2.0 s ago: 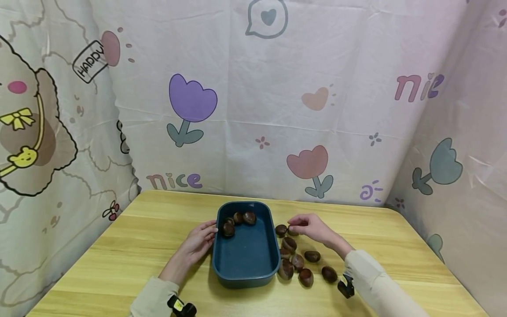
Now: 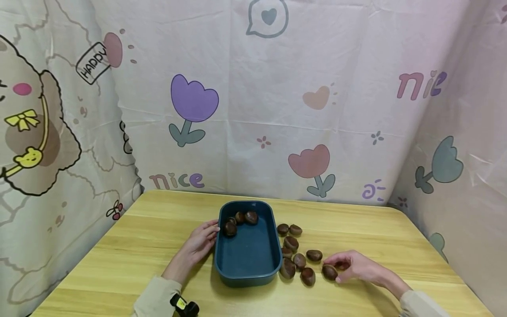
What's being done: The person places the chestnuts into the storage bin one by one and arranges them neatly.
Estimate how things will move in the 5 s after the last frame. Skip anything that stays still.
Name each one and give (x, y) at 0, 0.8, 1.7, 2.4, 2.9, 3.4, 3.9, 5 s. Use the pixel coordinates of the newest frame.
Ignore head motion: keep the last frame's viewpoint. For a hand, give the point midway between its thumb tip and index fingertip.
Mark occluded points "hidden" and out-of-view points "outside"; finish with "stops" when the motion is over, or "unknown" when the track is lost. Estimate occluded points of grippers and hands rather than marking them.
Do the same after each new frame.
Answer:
brown chestnut: (330, 272) (328, 267) (301, 237) (278, 216) (258, 201) (244, 198) (241, 208) (241, 225)
right hand: (327, 275) (324, 271) (296, 241) (272, 219) (253, 204) (238, 201) (236, 209) (235, 226)

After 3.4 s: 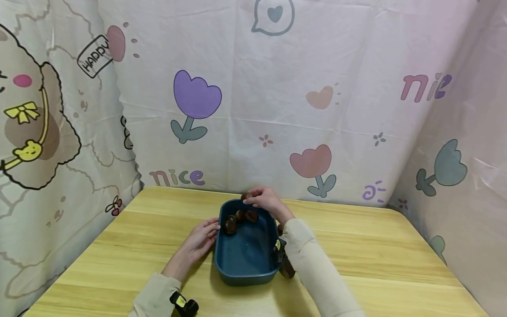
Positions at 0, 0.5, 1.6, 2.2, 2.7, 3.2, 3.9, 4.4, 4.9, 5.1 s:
brown chestnut: (246, 196) (242, 206) (242, 223) stops
right hand: (240, 199) (236, 208) (236, 224) (236, 216) (243, 200) (268, 209) (294, 226) (305, 244) (310, 256) (310, 257)

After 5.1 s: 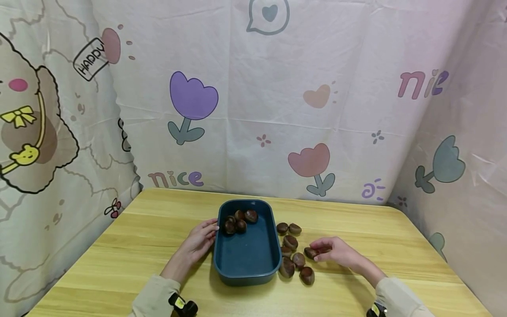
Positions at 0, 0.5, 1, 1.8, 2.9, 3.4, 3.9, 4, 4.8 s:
brown chestnut: (311, 253) (310, 253) (311, 250) (298, 230) (246, 227) (231, 226) (225, 228) (225, 228) (229, 238)
right hand: (308, 256) (307, 257) (306, 253) (293, 234) (239, 233) (224, 231) (220, 230) (220, 230) (224, 238)

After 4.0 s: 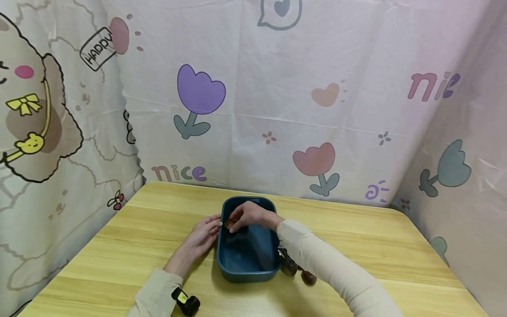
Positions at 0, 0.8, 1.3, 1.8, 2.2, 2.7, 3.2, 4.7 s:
brown chestnut: (229, 225) (232, 235) stops
right hand: (223, 227) (228, 235) (233, 224) (256, 220) (276, 229) (297, 251) (308, 269) (308, 277)

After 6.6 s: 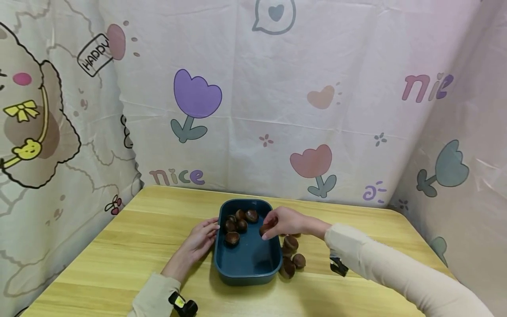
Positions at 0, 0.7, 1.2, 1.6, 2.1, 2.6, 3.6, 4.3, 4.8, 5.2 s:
brown chestnut: (266, 229) (231, 231) (225, 243) (225, 250) (227, 258) stops
right hand: (258, 236) (222, 236) (218, 248) (219, 253) (220, 248) (229, 235) (283, 240) (295, 266) stops

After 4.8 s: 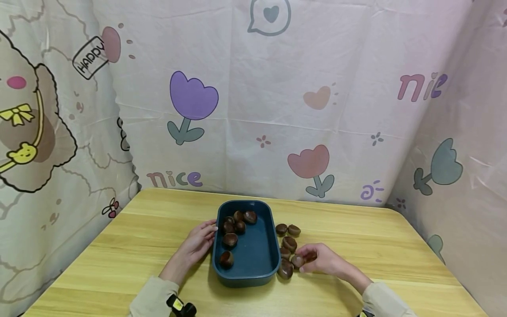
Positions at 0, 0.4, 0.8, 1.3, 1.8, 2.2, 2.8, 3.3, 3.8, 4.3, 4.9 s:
brown chestnut: (297, 262) (299, 260) (302, 253) (301, 242) (293, 229) (281, 217) (258, 212) (246, 225) (240, 230) (239, 233) (239, 237)
right hand: (293, 265) (295, 264) (297, 258) (297, 246) (289, 232) (278, 220) (253, 216) (242, 229) (236, 235) (235, 237) (238, 223)

